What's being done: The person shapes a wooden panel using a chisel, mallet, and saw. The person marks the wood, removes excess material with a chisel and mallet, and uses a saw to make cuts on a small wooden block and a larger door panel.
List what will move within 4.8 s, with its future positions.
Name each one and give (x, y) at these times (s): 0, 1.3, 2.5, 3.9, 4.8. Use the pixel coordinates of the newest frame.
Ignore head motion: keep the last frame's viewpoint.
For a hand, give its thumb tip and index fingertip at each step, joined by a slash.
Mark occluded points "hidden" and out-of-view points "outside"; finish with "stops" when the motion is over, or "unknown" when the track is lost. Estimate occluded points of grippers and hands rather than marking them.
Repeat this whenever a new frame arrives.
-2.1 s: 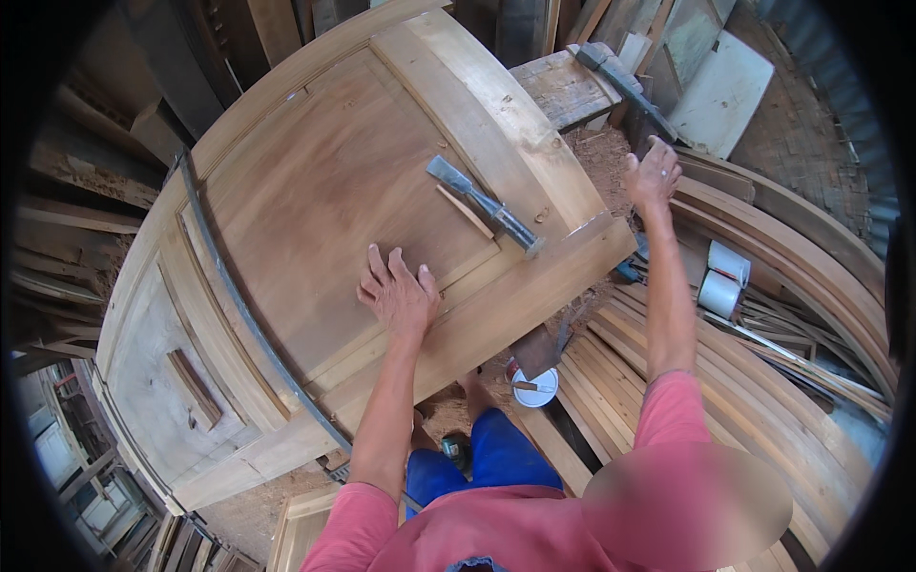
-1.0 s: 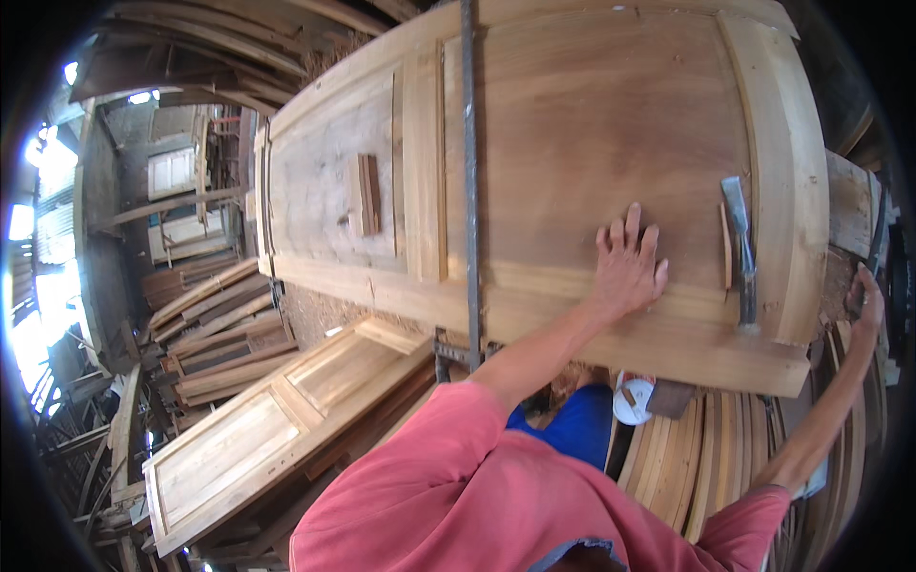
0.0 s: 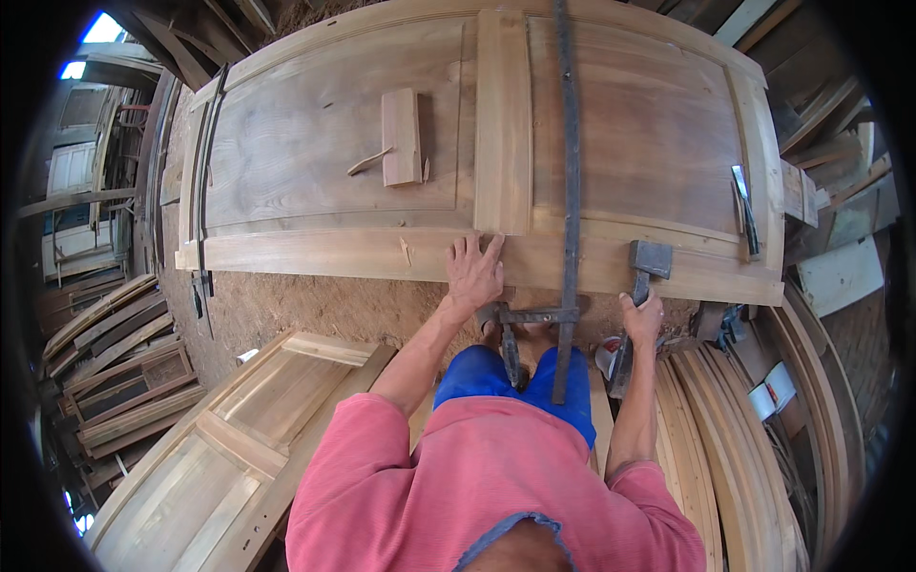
dark square-headed mallet: (640, 293) (642, 292) (647, 300) (668, 257) (706, 266)
short rectangular wooden block: (402, 137) (402, 137) (516, 123) (610, 204) (611, 204)
left hand: (497, 267)/(499, 235) (462, 279)/(477, 277) (529, 149)/(508, 97) (587, 226)/(598, 184) (588, 225)/(596, 183)
right hand: (625, 296)/(639, 295) (631, 302)/(640, 292) (624, 297)/(629, 301) (648, 257)/(662, 260) (693, 254)/(700, 260)

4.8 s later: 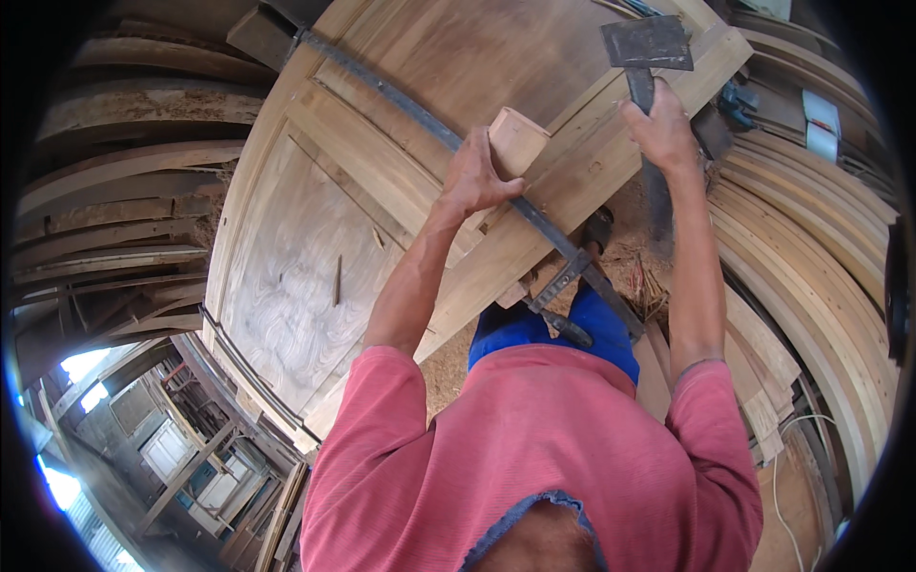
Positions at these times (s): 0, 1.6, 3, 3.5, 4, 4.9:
dark square-headed mallet: (648, 100) (627, 270) (568, 135) stops
short rectangular wooden block: (515, 144) (338, 294) (361, 287) stops
long steel bar clamp: (479, 169) (479, 169) (507, 190) (514, 201) stops
left hand: (519, 179)/(489, 138) (401, 296)/(371, 269) (567, 329)/(562, 325) (556, 323)/(554, 324) (524, 262)/(521, 240) (595, 259)/(604, 226)
right hand: (626, 102)/(639, 98) (629, 223)/(626, 235) (559, 335)/(563, 322) (543, 338)/(541, 325) (586, 353)/(590, 347) (588, 373)/(581, 377)

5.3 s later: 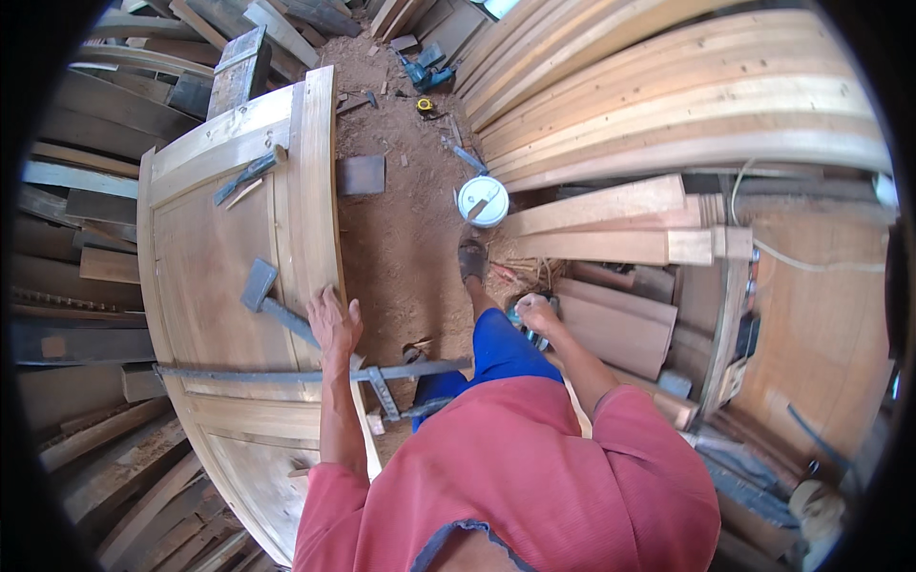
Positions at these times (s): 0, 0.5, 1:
right hand: (520, 307)/(522, 306) (537, 284)/(541, 276) (563, 338)/(561, 341)

